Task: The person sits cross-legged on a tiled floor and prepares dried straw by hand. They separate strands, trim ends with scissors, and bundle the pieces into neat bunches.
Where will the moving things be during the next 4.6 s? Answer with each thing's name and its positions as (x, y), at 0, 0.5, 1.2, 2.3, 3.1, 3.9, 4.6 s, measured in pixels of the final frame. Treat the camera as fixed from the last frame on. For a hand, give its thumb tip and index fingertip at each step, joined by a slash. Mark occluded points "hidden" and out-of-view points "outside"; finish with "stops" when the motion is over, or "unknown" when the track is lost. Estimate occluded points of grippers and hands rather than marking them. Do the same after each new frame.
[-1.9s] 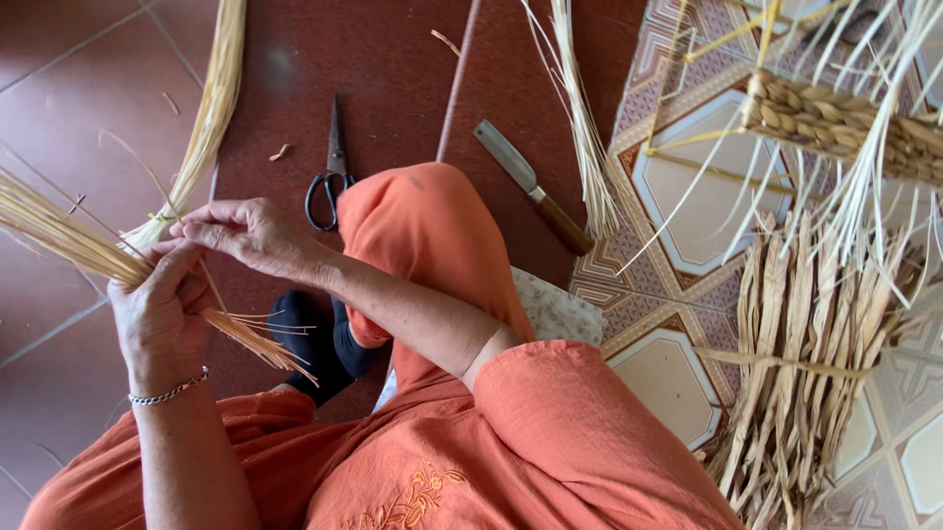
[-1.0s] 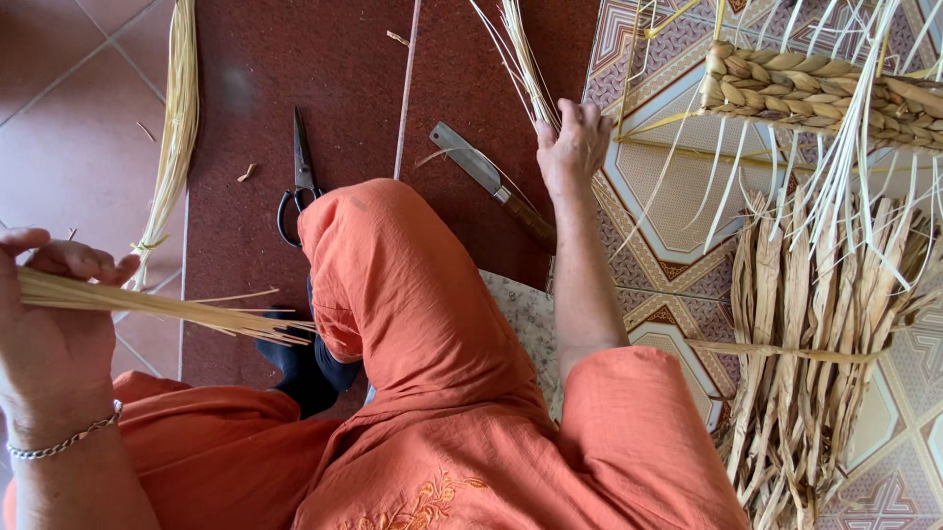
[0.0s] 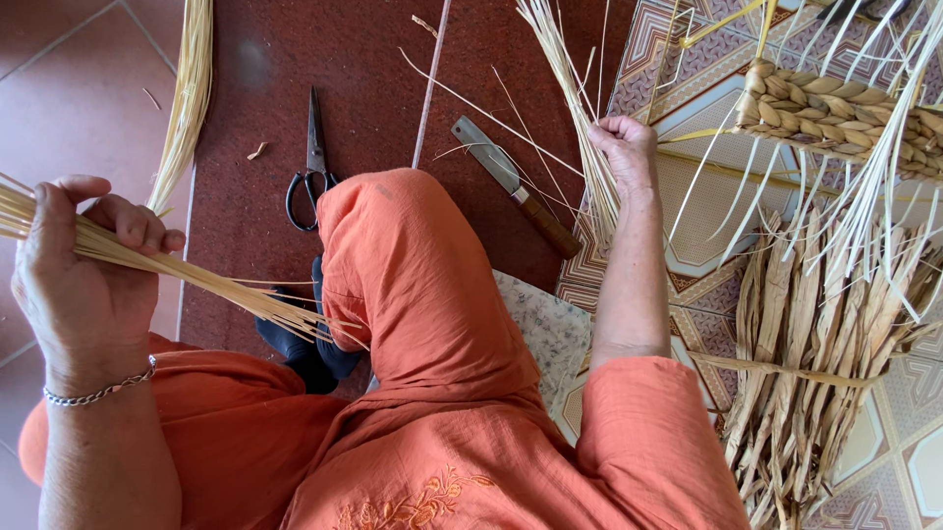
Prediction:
long bunch of golden straw: (81, 238) (84, 238) (69, 240) (32, 225) (26, 247) (90, 246) (163, 247)
single long straw strand: (601, 59) (599, 58) (641, 70) (213, 152) hidden hidden hidden
left hand: (43, 200)/(105, 216) (43, 200)/(104, 215) (15, 196)/(76, 205) (78, 214)/(111, 206) outside/(56, 226) (139, 243)/(141, 246) (176, 238)/(165, 231)
right hand: (587, 125)/(592, 121) (584, 125)/(592, 113) (635, 74)/(639, 68) (237, 176)/(228, 160) (150, 277)/(150, 287) (162, 288)/(133, 267) (168, 248)/(157, 235)

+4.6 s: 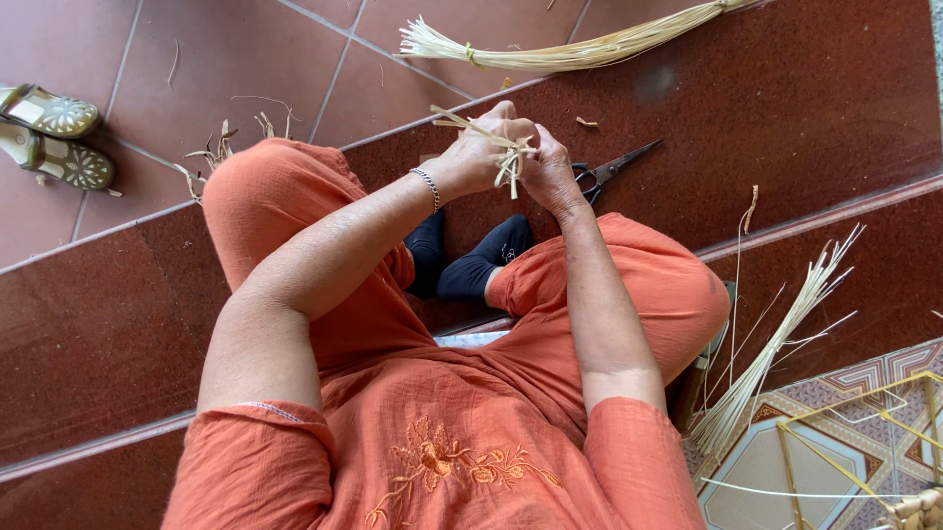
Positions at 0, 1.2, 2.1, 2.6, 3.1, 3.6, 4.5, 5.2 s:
long bunch of golden straw: (508, 147) (492, 118) (651, 126) (687, 144) (706, 143) (664, 126) (593, 76) (598, 56)
left hand: (530, 160)/(530, 147) (514, 140)/(514, 134) (506, 227)/(502, 223) (505, 215)/(492, 218) (442, 101)/(426, 63) (543, 203)/(538, 211) (522, 165)/(525, 172) (504, 166)/(505, 170)
right hand: (505, 148)/(510, 133) (500, 164)/(511, 163) (623, 124)/(611, 126) (693, 136)/(672, 135) (695, 140)/(671, 137) (622, 141)/(605, 141) (572, 153)/(577, 129) (517, 161)/(518, 157)

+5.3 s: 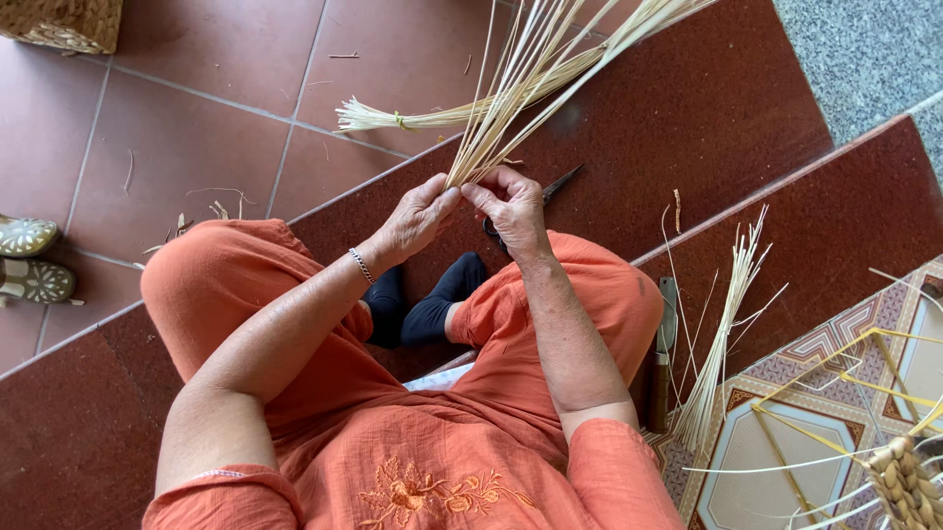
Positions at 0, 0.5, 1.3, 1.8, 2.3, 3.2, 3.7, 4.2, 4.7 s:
long bunch of golden straw: (513, 91) (526, 112) (465, 116) (446, 114) (446, 121) (457, 176) (504, 189) (520, 190) (524, 191)
left hand: (457, 191)/(466, 195) (446, 211)/(445, 230) (432, 217)/(434, 221) (429, 206)/(442, 215) (436, 212)/(445, 216) (405, 243)/(414, 255) (439, 265)/(444, 276) (436, 266)/(444, 280) (429, 271)/(434, 287)
right hand: (466, 186)/(466, 180) (554, 138)/(550, 126) (591, 149)/(587, 151) (601, 154)/(593, 157) (549, 160)/(543, 137) (725, 350)/(733, 343) (711, 328)/(716, 323) (668, 227)/(674, 211) (661, 221)/(654, 207)

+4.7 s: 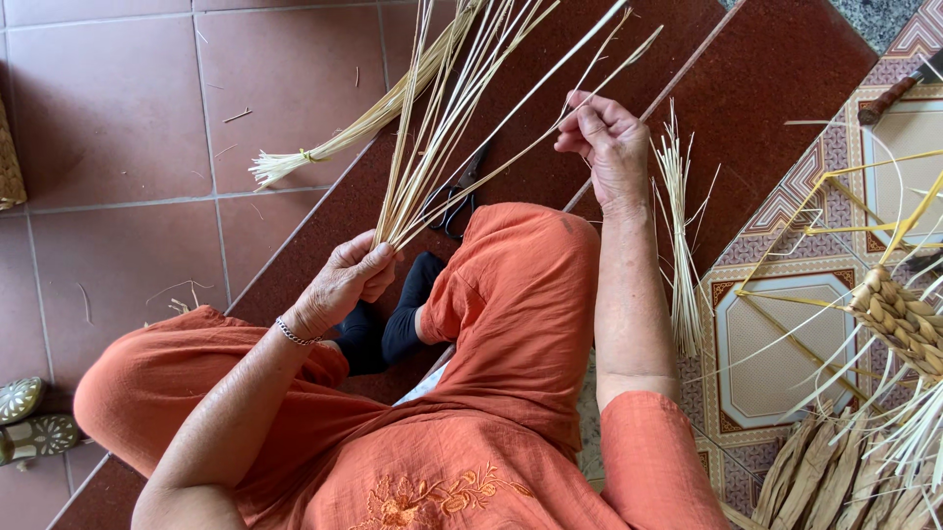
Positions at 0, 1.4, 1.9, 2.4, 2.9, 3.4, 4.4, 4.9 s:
long bunch of golden straw: (442, 132) (437, 114) (472, 120) (454, 111) (395, 94) (471, 123) (503, 136) (507, 139)
left hand: (384, 246)/(396, 260) (397, 229)/(411, 233) (414, 241)/(427, 234) (409, 231)/(424, 229) (375, 206)/(399, 212) (404, 227)/(429, 234) (311, 174)/(363, 177) (338, 189)/(368, 196)
right hand: (583, 107)/(573, 98) (531, 147)/(534, 144) (457, 132)/(457, 98) (425, 148)/(427, 143) (406, 242)/(409, 229) (449, 163)/(447, 125) (468, 149)/(462, 149) (449, 172)/(447, 166)

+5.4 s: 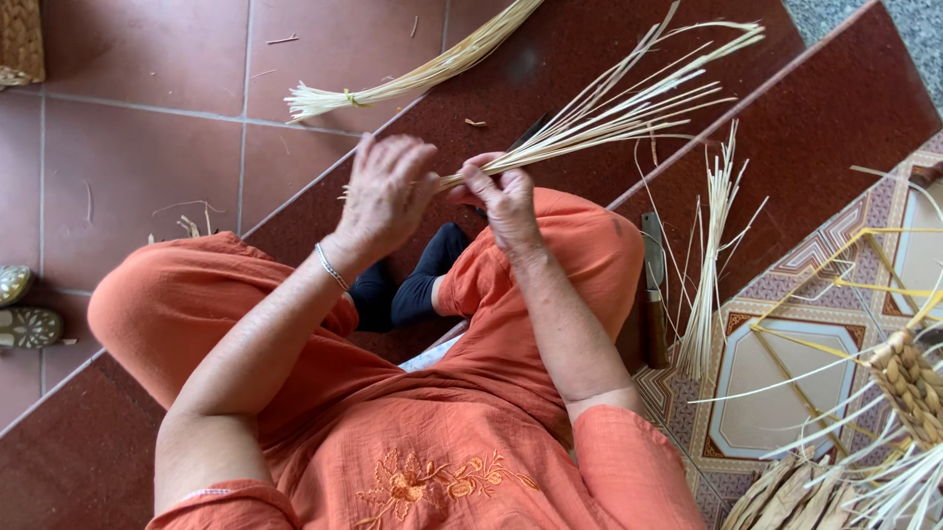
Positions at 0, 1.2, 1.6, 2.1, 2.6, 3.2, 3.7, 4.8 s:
long bunch of golden straw: (523, 155) (516, 168) (515, 156) (533, 137) (516, 99) (517, 106) (493, 107) (524, 110)
short bunch of pale straw: (709, 262) (709, 262) (709, 262) (709, 262) (731, 275) (731, 280) (746, 266) (740, 271)
left hand: (430, 178)/(426, 152) (497, 181)/(503, 159) (503, 162)/(500, 170) (527, 137)/(520, 141) (517, 99)/(516, 106) (521, 105)/(519, 110) (492, 107)/(495, 108) (517, 112)/(522, 111)
right hand: (470, 168)/(468, 166) (487, 167)/(482, 161) (560, 198)/(556, 175) (760, 272)/(762, 271) (738, 265)/(742, 271) (687, 273)/(687, 283) (751, 261)/(755, 257) (761, 259)/(753, 261)

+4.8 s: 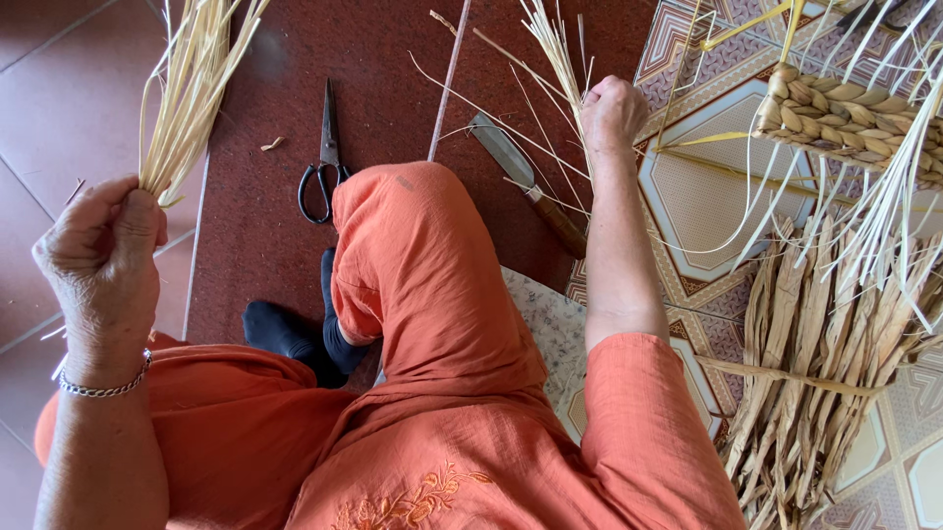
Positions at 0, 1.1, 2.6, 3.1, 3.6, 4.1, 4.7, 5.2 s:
long bunch of golden straw: (152, 184) (149, 192) (172, 185) (124, 66) (147, 61) (192, 112) (194, 89) (211, 36)
short bunch of pale straw: (581, 115) (543, 70) stops
thin flexible straw strand: hidden (589, 37) (225, 166) (136, 128) (174, 146) (143, 148) (134, 114) (158, 88)
left hand: (144, 193)/(153, 186) (152, 205)/(155, 193) (212, 191)/(208, 170) (114, 113)/(129, 116) (108, 121)/(141, 137) (149, 166)/(167, 161) (146, 115)/(145, 112) (145, 106)/(87, 44)
right hand: (599, 84)/(590, 93) (596, 72)/(592, 52) (201, 133)/(198, 126) (170, 66)/(172, 60) (179, 143)/(160, 108) (163, 157)/(145, 139) (187, 130)/(176, 111) (202, 90)/(191, 71)

